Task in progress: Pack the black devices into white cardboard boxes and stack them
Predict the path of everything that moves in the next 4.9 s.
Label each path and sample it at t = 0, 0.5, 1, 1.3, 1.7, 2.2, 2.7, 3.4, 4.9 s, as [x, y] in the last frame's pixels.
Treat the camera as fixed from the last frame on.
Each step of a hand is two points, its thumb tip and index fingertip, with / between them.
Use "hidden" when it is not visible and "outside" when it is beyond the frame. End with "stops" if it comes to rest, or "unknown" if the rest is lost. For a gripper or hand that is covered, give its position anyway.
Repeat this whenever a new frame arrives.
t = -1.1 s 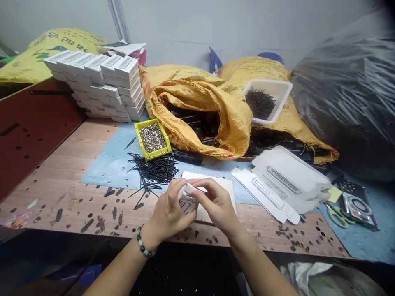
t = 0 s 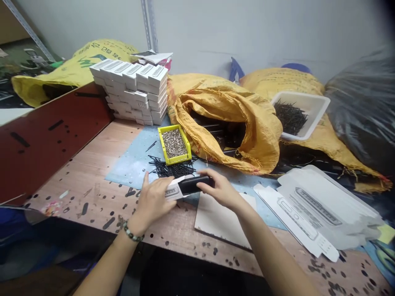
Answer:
white cardboard box: [175, 190] [148, 151] [164, 179] [172, 184] [179, 191] [189, 201] [190, 194] [185, 189] [117, 186]
left hand: [172, 197]/[177, 180] [155, 151]/[152, 149] [158, 189]/[163, 172] [169, 194]/[174, 175] [181, 204]/[180, 175] [191, 206]/[194, 186] [193, 202]/[192, 179] [191, 195]/[190, 174] [190, 166]/[188, 166]
right hand: [198, 183]/[198, 173] [191, 174]/[188, 170] [198, 173]/[197, 174] [207, 171]/[205, 176] [194, 183]/[188, 172] [196, 193]/[188, 182] [201, 204]/[193, 185] [200, 191]/[192, 181] [251, 172]/[244, 170]

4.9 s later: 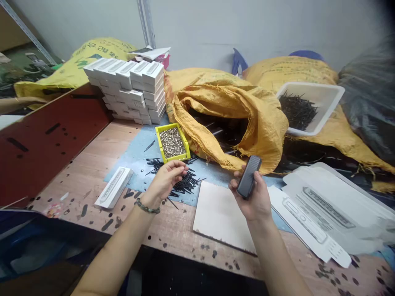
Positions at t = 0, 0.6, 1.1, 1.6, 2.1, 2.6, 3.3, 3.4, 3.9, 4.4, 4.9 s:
black oblong device: [249, 177] [243, 199] [240, 200] [248, 207] [188, 174] stops
white cardboard box: hidden hidden hidden [335, 209] [335, 209] [303, 209] [222, 217] [226, 196] [222, 215] [212, 218] [214, 219]
left hand: [185, 167]/[184, 166] [208, 195]/[206, 191] [209, 194]/[206, 194] [215, 203]/[213, 202] [206, 195]/[205, 183] outside/[270, 276] [233, 212]/[237, 203] [235, 226]/[234, 199] [222, 225]/[213, 185] [206, 230]/[209, 197] [215, 232]/[213, 196]
right hand: [250, 172]/[243, 170] [255, 186]/[253, 179] [247, 190]/[252, 192] [256, 203]/[263, 201] [267, 210]/[276, 195] [327, 220]/[310, 221] [240, 208]/[245, 189] [238, 222]/[248, 181] [231, 209]/[219, 210] [217, 212]/[216, 209] [218, 202]/[210, 192]

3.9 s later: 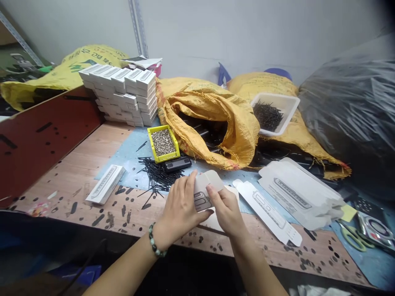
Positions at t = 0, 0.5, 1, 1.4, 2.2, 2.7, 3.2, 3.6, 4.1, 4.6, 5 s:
black oblong device: [178, 164] [178, 164] [178, 164] [178, 164] [178, 164] [185, 156] [141, 179] hidden hidden hidden hidden
white cardboard box: [204, 193] [197, 199] [197, 197] [187, 196] [155, 204] [148, 186] [142, 186] [131, 189] [156, 198] [166, 194] [164, 192]
left hand: [206, 205]/[198, 172] [192, 212]/[195, 184] [199, 211]/[197, 178] [190, 202]/[191, 185] [163, 208]/[137, 168] [146, 195]/[141, 181] [141, 191]/[136, 175] [130, 196]/[124, 181] [147, 207]/[154, 186] [166, 203]/[157, 179] [163, 194]/[155, 175]
right hand: [210, 187]/[202, 191] [201, 194]/[201, 193] [201, 184]/[195, 178] [197, 193]/[189, 181] [183, 166]/[182, 168] [181, 160]/[184, 144] [157, 178]/[153, 167] [166, 189]/[164, 194] [153, 182]/[154, 187] [162, 176]/[162, 172] [162, 182]/[158, 178]

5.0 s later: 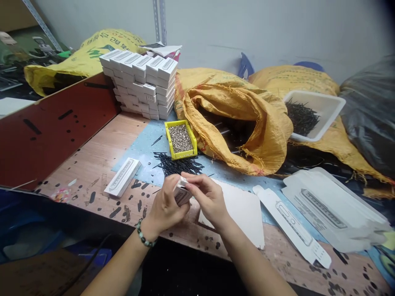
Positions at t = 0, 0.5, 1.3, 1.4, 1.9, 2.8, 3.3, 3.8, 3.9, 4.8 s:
white cardboard box: [181, 192] [169, 184] [122, 188] stops
black oblong device: hidden hidden [249, 141] [256, 168] [247, 190] [251, 200] [245, 196] [269, 211] [246, 199] [228, 197]
white cardboard box: hidden hidden hidden hidden [331, 208] [331, 208] [331, 208] [331, 208] [331, 208] [235, 206]
left hand: [183, 197]/[179, 177] [173, 186]/[171, 168] [188, 142]/[190, 144] [188, 139]/[190, 142] [210, 182]/[208, 180] [210, 192]/[205, 190] [217, 192]/[212, 192] [207, 199]/[206, 193] [207, 202]/[206, 188] [259, 214]/[257, 196]
right hand: [188, 187]/[183, 182] [185, 187]/[176, 172] [247, 151]/[249, 140] [252, 172]/[251, 161] [255, 183]/[256, 179] [254, 194]/[253, 192] [256, 189]/[260, 191] [248, 199]/[256, 199] [236, 194]/[241, 195] [259, 231]/[255, 204]

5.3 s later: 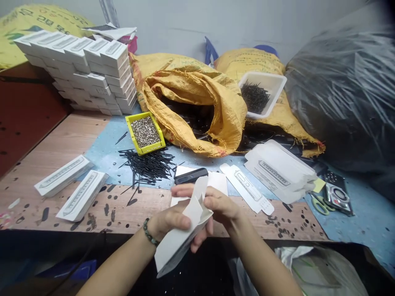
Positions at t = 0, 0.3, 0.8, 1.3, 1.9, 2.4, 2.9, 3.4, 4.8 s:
black oblong device: [191, 176] hidden hidden hidden [158, 169] [157, 174] [157, 178] hidden hidden
white cardboard box: [184, 229] [190, 197] [182, 190] [145, 201] [143, 186] [129, 179] [146, 188] [151, 185] [55, 171]
left hand: [190, 224]/[210, 235] [197, 206]/[190, 172] [186, 196]/[187, 178] [162, 202]/[134, 154] [147, 193]/[145, 176] [137, 187]/[131, 180] [144, 196]/[148, 175] [158, 190]/[154, 172] unknown
right hand: [205, 202]/[185, 195] [198, 173]/[189, 166] [191, 187]/[188, 184] [188, 160]/[183, 158] [164, 170]/[165, 151] [161, 176]/[160, 179] [157, 173]/[152, 173] [151, 183]/[143, 170] [240, 168]/[237, 161]

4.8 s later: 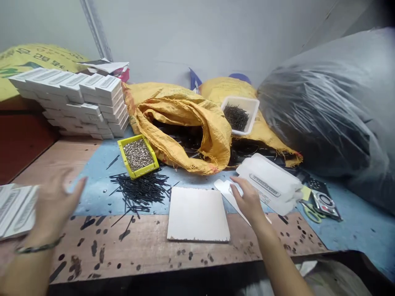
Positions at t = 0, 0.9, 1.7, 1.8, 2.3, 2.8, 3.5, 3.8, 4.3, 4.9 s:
black oblong device: hidden [209, 169] [208, 203] [204, 202] [196, 203] [193, 203] [207, 185] stops
white cardboard box: [230, 194] [230, 194] [230, 194] [230, 194] [230, 194] [230, 194] [235, 197] [246, 190] [195, 239] [179, 250]
right hand: [231, 184]/[227, 177] [212, 160]/[207, 159] [214, 193]/[216, 191] [211, 191]/[214, 188] [202, 192]/[207, 190] [188, 205]/[190, 200] [235, 203]/[244, 188] [248, 190]/[246, 185] [192, 229]/[194, 210] [187, 203]/[177, 197]

